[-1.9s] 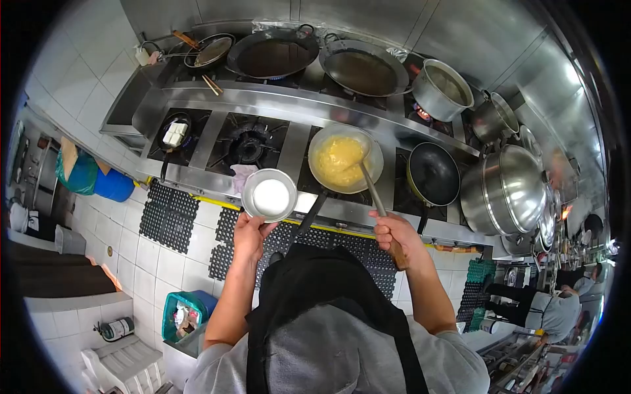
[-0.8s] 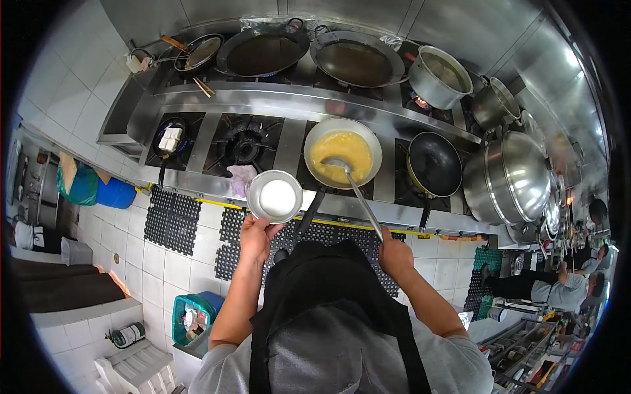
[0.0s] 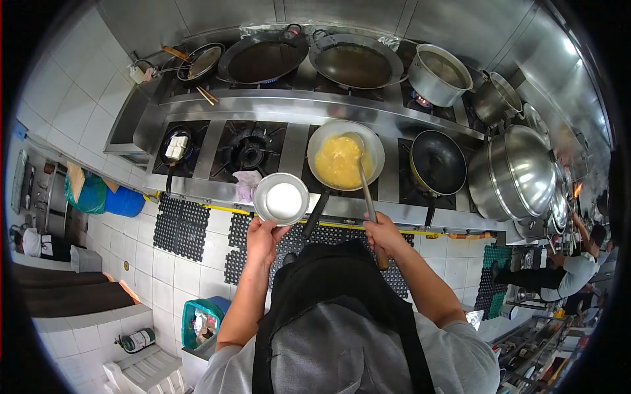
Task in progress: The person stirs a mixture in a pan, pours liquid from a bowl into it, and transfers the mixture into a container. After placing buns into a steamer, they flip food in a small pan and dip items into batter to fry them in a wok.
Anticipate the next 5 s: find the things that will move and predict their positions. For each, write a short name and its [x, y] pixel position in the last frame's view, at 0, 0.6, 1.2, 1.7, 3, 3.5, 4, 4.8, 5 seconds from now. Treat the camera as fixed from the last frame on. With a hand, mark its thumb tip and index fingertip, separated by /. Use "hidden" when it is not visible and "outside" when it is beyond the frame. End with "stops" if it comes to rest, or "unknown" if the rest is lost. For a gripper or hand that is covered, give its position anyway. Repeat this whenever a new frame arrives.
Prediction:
long steel ladle with wooden handle: [368, 197] [378, 190] [384, 191] [369, 199] [368, 194] [387, 188] [372, 195] [393, 187] [390, 190]
small steel bowl of white liquid: [281, 199] [282, 195] [287, 192] [291, 190] [300, 164] [331, 144] [316, 123] [334, 139] [338, 138]
left hand: [274, 220]/[275, 213] [276, 214]/[277, 209] [280, 211]/[280, 208] [283, 209]/[282, 207] [292, 181]/[292, 178] [321, 159]/[320, 156] [310, 140]/[306, 138] [328, 154]/[325, 150] [331, 152]/[328, 147]
right hand: [364, 224]/[365, 217] [382, 214]/[374, 210] [383, 230]/[383, 223] [377, 217]/[368, 215] [377, 213]/[367, 212] [384, 222]/[381, 215] [371, 220]/[368, 220] [392, 219]/[390, 213] [392, 221]/[395, 213]

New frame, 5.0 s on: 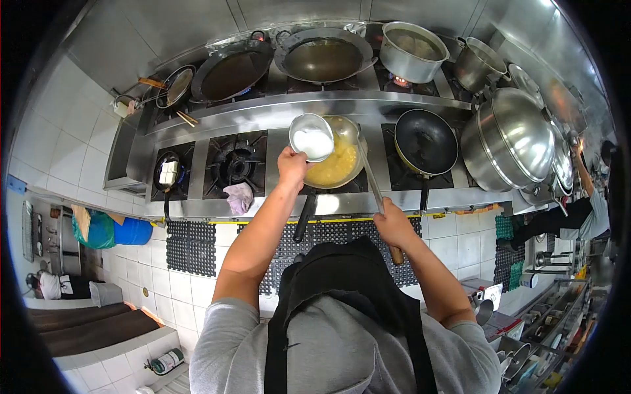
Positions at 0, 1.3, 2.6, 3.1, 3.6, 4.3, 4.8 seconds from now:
long steel ladle with wooden handle: [373, 181] [370, 179] [361, 182] [343, 188] [368, 177] [340, 197] [363, 178]
small steel bowl of white liquid: [312, 138] [305, 132] [242, 165] [232, 189] [233, 200] [235, 200] [235, 205]
left hand: [306, 153]/[303, 149] [300, 149]/[297, 148] [241, 190]/[241, 182] [232, 213]/[231, 203] [233, 221]/[233, 213] [235, 222]/[236, 214] [235, 226]/[235, 219]
right hand: [379, 213]/[382, 203] [378, 213]/[381, 204] [372, 211]/[375, 198] [356, 209]/[347, 206] [378, 214]/[380, 201] [355, 215]/[344, 214] [368, 215]/[368, 205]

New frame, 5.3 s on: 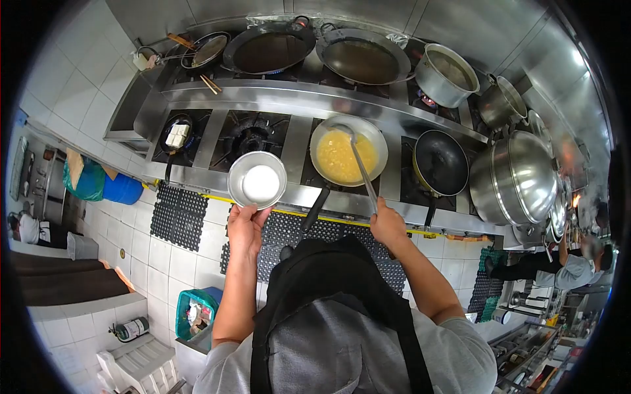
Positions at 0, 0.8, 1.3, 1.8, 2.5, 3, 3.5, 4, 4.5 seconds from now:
long steel ladle with wooden handle: [366, 179] [384, 191] [367, 191] [396, 183] [365, 190] [396, 187] [361, 193] [350, 224] [350, 224]
small steel bowl of white liquid: [257, 180] [265, 178] [258, 177] [263, 179] [258, 182] [274, 177] [293, 150] [403, 241] [400, 386]
left hand: [253, 204]/[253, 196] [259, 200]/[260, 192] [253, 201]/[253, 192] [258, 202]/[259, 194] [254, 206]/[253, 198] [268, 201]/[268, 192] [277, 172]/[279, 166] [375, 238]/[385, 231] [395, 378]/[397, 376]
right hand: [376, 216]/[384, 201] [400, 232]/[403, 220] [379, 211]/[368, 209] [400, 216]/[394, 208] [373, 207]/[364, 204] [397, 220]/[392, 215] [361, 238]/[373, 220] [340, 270]/[357, 265] outside

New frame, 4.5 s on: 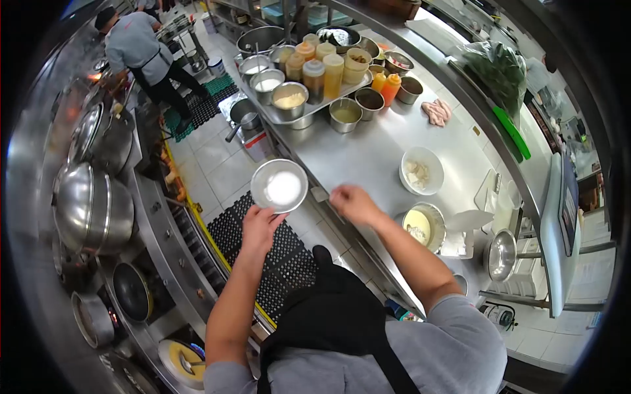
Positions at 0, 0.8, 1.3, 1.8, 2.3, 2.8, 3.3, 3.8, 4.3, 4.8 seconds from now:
long steel ladle with wooden handle: [199, 364] [199, 364] [199, 364] [208, 378] [190, 360] [192, 365] [179, 350] [190, 384] [177, 375] [198, 381]
small steel bowl of white liquid: [279, 186] [303, 142] [303, 142] [303, 142] [303, 142] hidden hidden hidden hidden hidden
steel cup of pale yellow liquid: [345, 114] [359, 124] [241, 297] outside outside outside outside outside outside outside
left hand: [272, 207]/[270, 206] [316, 166]/[303, 161] [275, 318]/[198, 291] outside outside outside outside outside outside outside
right hand: [332, 199]/[334, 198] [377, 125]/[378, 134] [257, 270]/[268, 276] [234, 377]/[216, 367] [206, 360]/[197, 352] [198, 345]/[187, 346] [191, 338]/[184, 335] [191, 381]/[197, 383] [188, 375]/[190, 371] [199, 375]/[207, 377]

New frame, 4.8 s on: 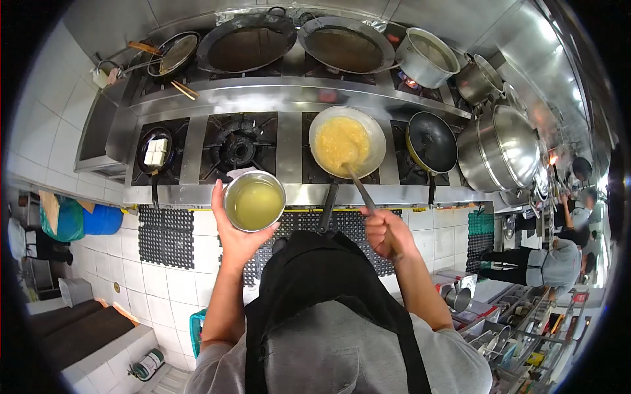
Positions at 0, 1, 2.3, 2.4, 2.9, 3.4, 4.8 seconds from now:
long steel ladle with wooden handle: [361, 188] [367, 176] [374, 179] [380, 177] [395, 181] [367, 186] [385, 175]
steel cup of pale yellow liquid: [254, 201] [260, 203] [260, 208] [259, 210] [262, 201] [280, 182] [311, 146]
left hand: [275, 225]/[219, 183] [283, 226]/[220, 187] [285, 232]/[218, 194] [284, 233]/[217, 196] [284, 224]/[224, 185] [301, 206]/[251, 159] [329, 169]/[292, 118]
right hand: [377, 212]/[364, 213] [373, 215]/[377, 199] [386, 203]/[379, 201] [391, 205]/[383, 202] [399, 220]/[396, 214] [383, 212]/[374, 209] [397, 237]/[401, 222]

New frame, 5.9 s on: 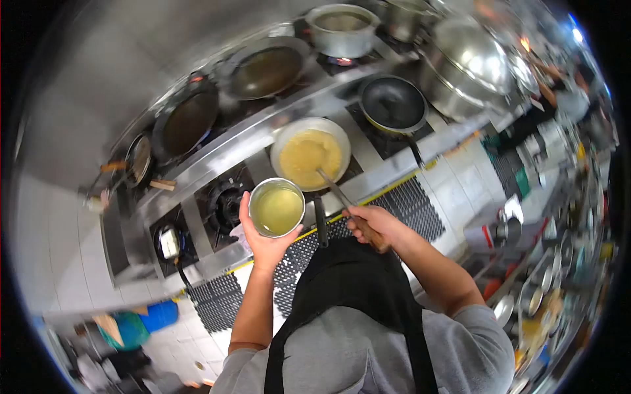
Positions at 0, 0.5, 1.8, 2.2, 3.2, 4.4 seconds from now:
long steel ladle with wooden handle: [337, 193] [338, 199] [338, 199] [338, 199] [351, 185] [364, 183]
small steel bowl of white liquid: [504, 311] [504, 311] [507, 305] [493, 240] [267, 143] [274, 148]
steel cup of pale yellow liquid: [276, 208] [460, 257] [473, 345] [473, 345] hidden hidden
left hand: [299, 225]/[246, 194] [449, 285]/[482, 228] [494, 296]/[494, 296] [469, 235]/[468, 233] [256, 154]/[257, 152] [263, 164]/[262, 157]
right hand: [350, 207]/[344, 213] [497, 295]/[485, 288] [505, 332]/[503, 333] [520, 284]/[516, 285] [361, 238]/[360, 227] [388, 230]/[387, 209]

